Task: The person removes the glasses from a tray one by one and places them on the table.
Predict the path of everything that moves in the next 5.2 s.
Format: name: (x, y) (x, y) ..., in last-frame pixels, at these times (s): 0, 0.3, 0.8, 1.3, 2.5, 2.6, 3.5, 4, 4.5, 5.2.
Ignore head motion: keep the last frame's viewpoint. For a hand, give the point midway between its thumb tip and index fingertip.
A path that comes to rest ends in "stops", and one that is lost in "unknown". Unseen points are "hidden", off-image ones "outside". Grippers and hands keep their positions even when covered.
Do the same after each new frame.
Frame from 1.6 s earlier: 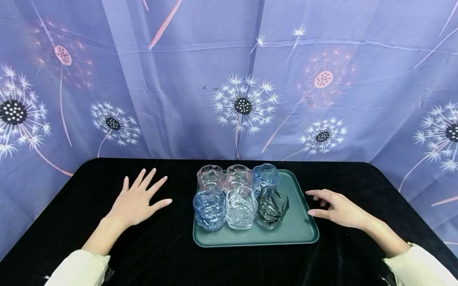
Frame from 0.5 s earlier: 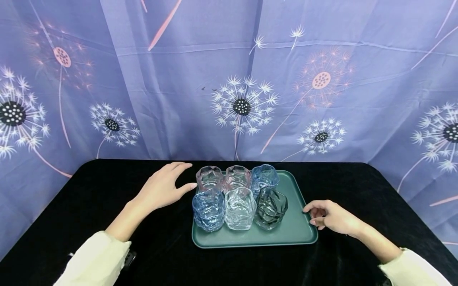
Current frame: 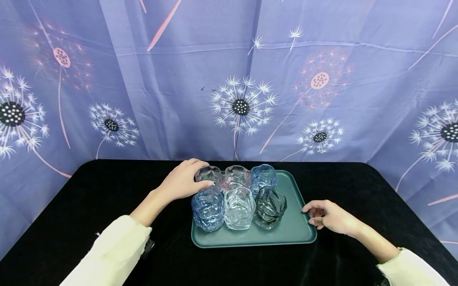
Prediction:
pink faceted glass: (209, 180) (211, 179) (212, 178) (211, 178) (195, 174) (189, 173) (144, 174) (129, 177) stops
left hand: (213, 174) (220, 174) (222, 175) (220, 175) (203, 165) (196, 164) (148, 164) (133, 166) (131, 167) (127, 167)

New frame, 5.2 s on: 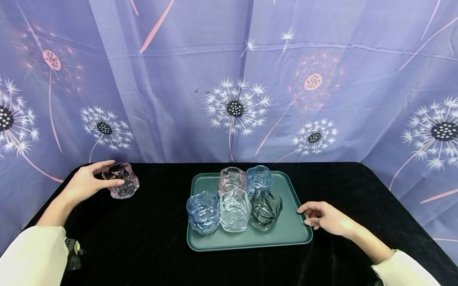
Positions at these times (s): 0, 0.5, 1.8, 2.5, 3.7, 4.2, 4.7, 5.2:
blue faceted glass: (203, 213) (203, 213) (203, 213) (204, 213) (203, 212) (196, 200) (178, 189) (163, 183)
left hand: (121, 170) (126, 168) (198, 203) (211, 209) (211, 208) (203, 197) (185, 185) (169, 178)

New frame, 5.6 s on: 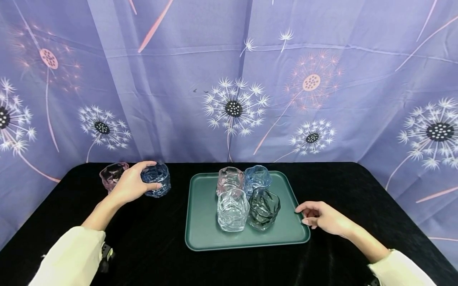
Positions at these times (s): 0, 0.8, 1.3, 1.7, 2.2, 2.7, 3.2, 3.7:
left hand: (161, 174) (154, 169) (153, 169) (153, 170) (155, 172) (157, 177) (167, 177) (182, 178)

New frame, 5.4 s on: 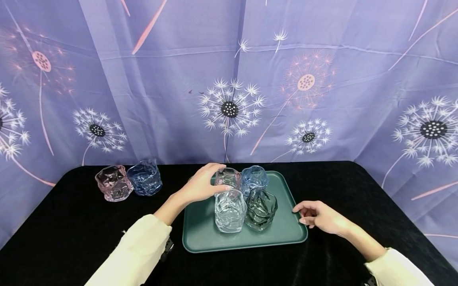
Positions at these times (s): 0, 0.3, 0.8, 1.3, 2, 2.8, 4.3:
pink faceted glass: (228, 180) (229, 179) (230, 179) (229, 178) (229, 178) (217, 183) (174, 196)
left hand: (230, 176) (235, 175) (237, 175) (237, 175) (238, 176) (227, 175) (184, 188)

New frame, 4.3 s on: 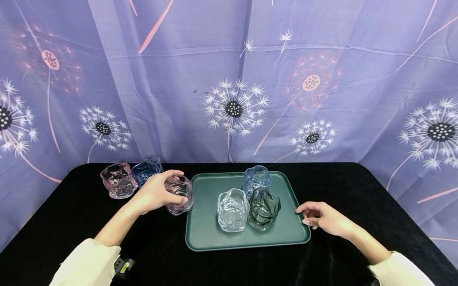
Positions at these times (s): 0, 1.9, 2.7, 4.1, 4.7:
pink faceted glass: (178, 195) (106, 207) stops
left hand: (188, 187) (116, 198) (113, 196) (129, 176) (172, 177)

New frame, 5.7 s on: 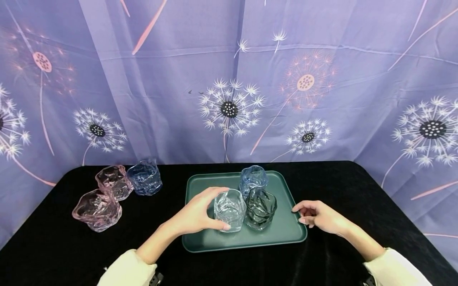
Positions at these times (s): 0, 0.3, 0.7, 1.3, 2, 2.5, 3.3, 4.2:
clear faceted glass: (230, 211) (230, 211) (230, 211) (230, 211) (219, 211) (208, 200) (165, 199) (138, 205)
left hand: (232, 207) (240, 207) (241, 205) (240, 207) (230, 205) (216, 195) (172, 192) (146, 196)

